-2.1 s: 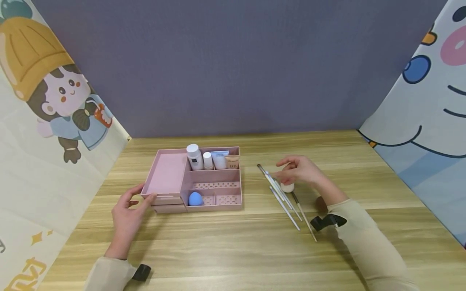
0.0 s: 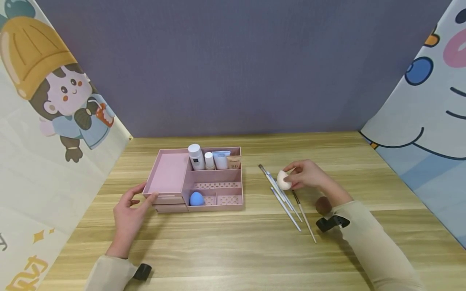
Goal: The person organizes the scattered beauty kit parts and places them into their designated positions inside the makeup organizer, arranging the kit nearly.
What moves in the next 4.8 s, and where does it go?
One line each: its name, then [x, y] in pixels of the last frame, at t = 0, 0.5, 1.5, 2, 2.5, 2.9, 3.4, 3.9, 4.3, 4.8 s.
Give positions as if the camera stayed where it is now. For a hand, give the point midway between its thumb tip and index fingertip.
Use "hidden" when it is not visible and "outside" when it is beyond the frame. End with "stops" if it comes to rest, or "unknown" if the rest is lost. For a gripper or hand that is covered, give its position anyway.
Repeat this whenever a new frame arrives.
cream makeup sponge: [284, 180] [277, 178] [257, 183] [251, 183] [244, 183] [237, 185] [228, 188] [217, 194] [210, 196] [208, 197]
right hand: [287, 177] [282, 177] [262, 182] [256, 182] [249, 182] [241, 184] [233, 188] [221, 193] [213, 194] [211, 196]

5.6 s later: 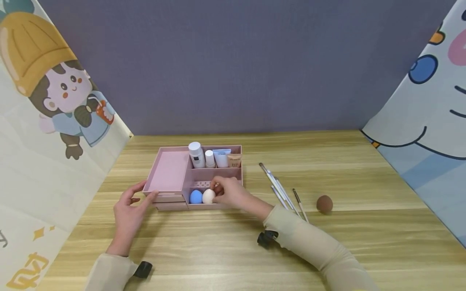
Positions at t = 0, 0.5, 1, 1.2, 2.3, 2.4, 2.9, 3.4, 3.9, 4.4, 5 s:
right hand: [213, 198] [215, 197] [218, 194] [221, 193] [259, 186] [263, 185] [281, 183] [301, 182] [322, 184] [327, 194] [323, 202]

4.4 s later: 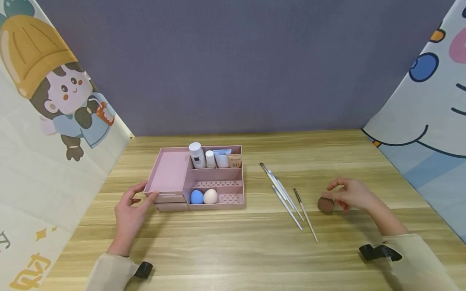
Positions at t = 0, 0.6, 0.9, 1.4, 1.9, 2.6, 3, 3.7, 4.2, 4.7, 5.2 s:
brown makeup sponge: [325, 205] [325, 206] [325, 203] [312, 195] [297, 192] [276, 192] [265, 191] [246, 192] [234, 193] [227, 194] [225, 195]
right hand: [328, 194] [324, 202] [323, 198] [313, 192] [297, 190] [276, 191] [265, 192] [246, 193] [234, 194] [227, 196] [226, 197]

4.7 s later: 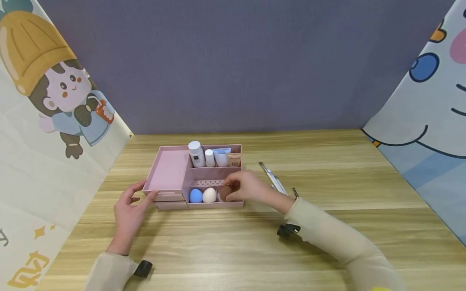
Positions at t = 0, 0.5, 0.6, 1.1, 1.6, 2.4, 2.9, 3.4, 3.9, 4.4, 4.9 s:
beige-handled makeup brush: [296, 192] [296, 192] [296, 192] [296, 192] [296, 192] [296, 192] [296, 192] [296, 192] [296, 192] [307, 213] [308, 213]
right hand: [226, 195] [225, 196] [226, 196] [226, 197] [235, 189] [266, 182] [284, 185] [296, 190] [303, 204] [304, 209] [305, 208]

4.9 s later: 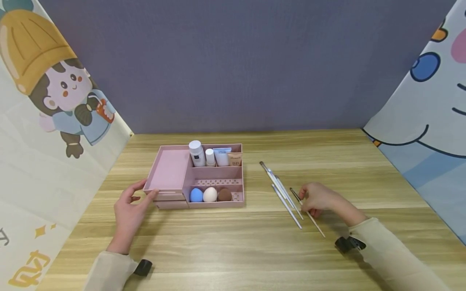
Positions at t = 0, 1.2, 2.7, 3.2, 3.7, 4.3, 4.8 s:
beige-handled makeup brush: [308, 213] [297, 194] [244, 179] [226, 175] [204, 169] [178, 159] [165, 159]
right hand: [306, 207] [294, 188] [239, 176] [220, 171] [200, 163] [176, 151] [165, 150]

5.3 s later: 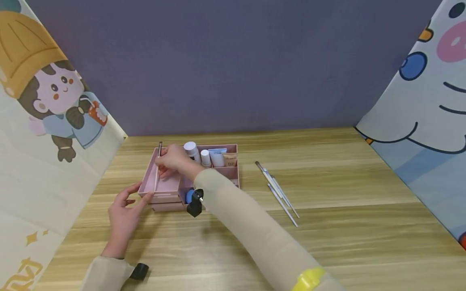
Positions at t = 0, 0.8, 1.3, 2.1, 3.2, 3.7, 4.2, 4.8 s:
right hand: [157, 164] [156, 164] [163, 162] [201, 159] [255, 163] [273, 174] [282, 186] [281, 188]

